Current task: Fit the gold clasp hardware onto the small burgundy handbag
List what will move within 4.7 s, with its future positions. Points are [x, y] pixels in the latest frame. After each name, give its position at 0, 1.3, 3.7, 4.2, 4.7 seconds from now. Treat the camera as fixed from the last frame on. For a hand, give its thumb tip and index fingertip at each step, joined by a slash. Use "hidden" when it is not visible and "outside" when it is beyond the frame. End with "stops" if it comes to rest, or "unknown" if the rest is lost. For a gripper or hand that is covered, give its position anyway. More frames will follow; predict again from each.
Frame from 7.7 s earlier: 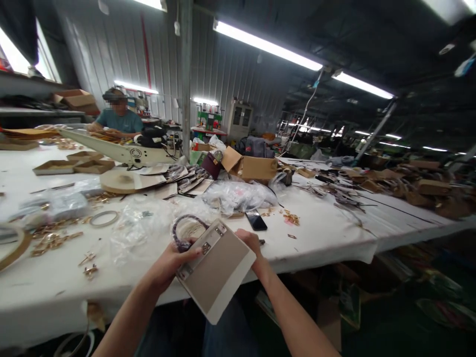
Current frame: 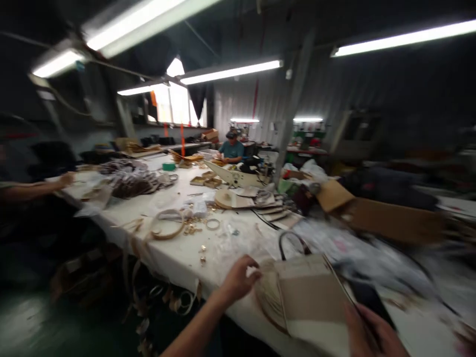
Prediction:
small burgundy handbag panel with handle: [312, 297] [289, 313] hidden [284, 282] [275, 306]
black pen-shaped screwdriver: [366, 327] [370, 337] hidden hidden [357, 339]
left hand: [262, 276]/[262, 273] [269, 285]/[257, 287] unknown
right hand: [361, 306]/[369, 302] [408, 351]/outside unknown

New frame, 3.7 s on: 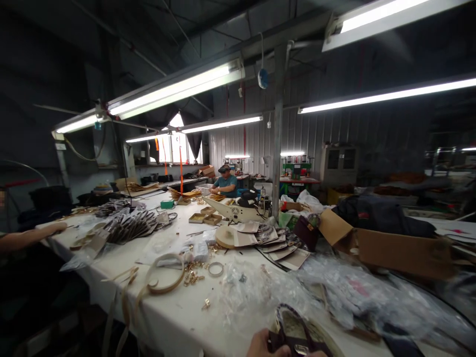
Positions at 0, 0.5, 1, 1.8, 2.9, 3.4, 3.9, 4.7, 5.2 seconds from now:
small burgundy handbag panel with handle: hidden [305, 344] outside outside outside outside outside stops

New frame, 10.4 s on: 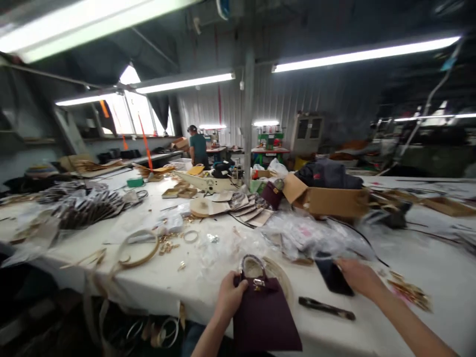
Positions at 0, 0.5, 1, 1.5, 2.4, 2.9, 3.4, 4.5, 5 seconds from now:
small burgundy handbag panel with handle: [264, 314] [264, 314] [254, 309] [254, 309] [256, 319] [252, 319] [257, 328] [256, 322] [254, 331]
left hand: [244, 281]/[243, 281] [244, 283]/[244, 281] [244, 285]/[246, 268] [242, 281]/[245, 283] [233, 279]/[242, 276] [233, 280]/[243, 277] [236, 281]/[246, 284] [240, 288]/[237, 286] [237, 300]/[235, 294]
right hand: [346, 269]/[330, 265] [310, 261]/[308, 256] [251, 294]/[251, 284] [250, 289]/[251, 286] [243, 287]/[241, 283] [245, 291]/[241, 290] [248, 296]/[244, 301] [269, 287]/[267, 276] [349, 261]/[356, 263]

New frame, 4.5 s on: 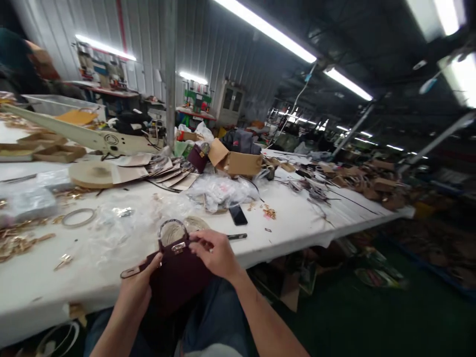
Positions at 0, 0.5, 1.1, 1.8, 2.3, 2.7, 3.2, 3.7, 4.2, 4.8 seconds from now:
small burgundy handbag panel with handle: [181, 275] [179, 281] [183, 283] [176, 290] [174, 290] [176, 288] [176, 286] [176, 285] [186, 283] [188, 278]
left hand: [163, 254]/[160, 253] [160, 266]/[158, 261] [162, 272]/[163, 267] [160, 271]/[161, 272] [160, 271]/[160, 273] [160, 270]/[160, 272] [161, 266]/[163, 271] [162, 268]/[164, 270] [171, 266]/[171, 265] [172, 268]/[173, 264]
right hand: [194, 242]/[192, 234] [249, 205]/[252, 206] [242, 213]/[242, 216] [191, 253]/[194, 256] [192, 255]/[191, 253] [193, 255]/[190, 257] [194, 255]/[191, 260] [195, 253]/[196, 247] [198, 255]/[204, 237] [201, 248]/[204, 241]

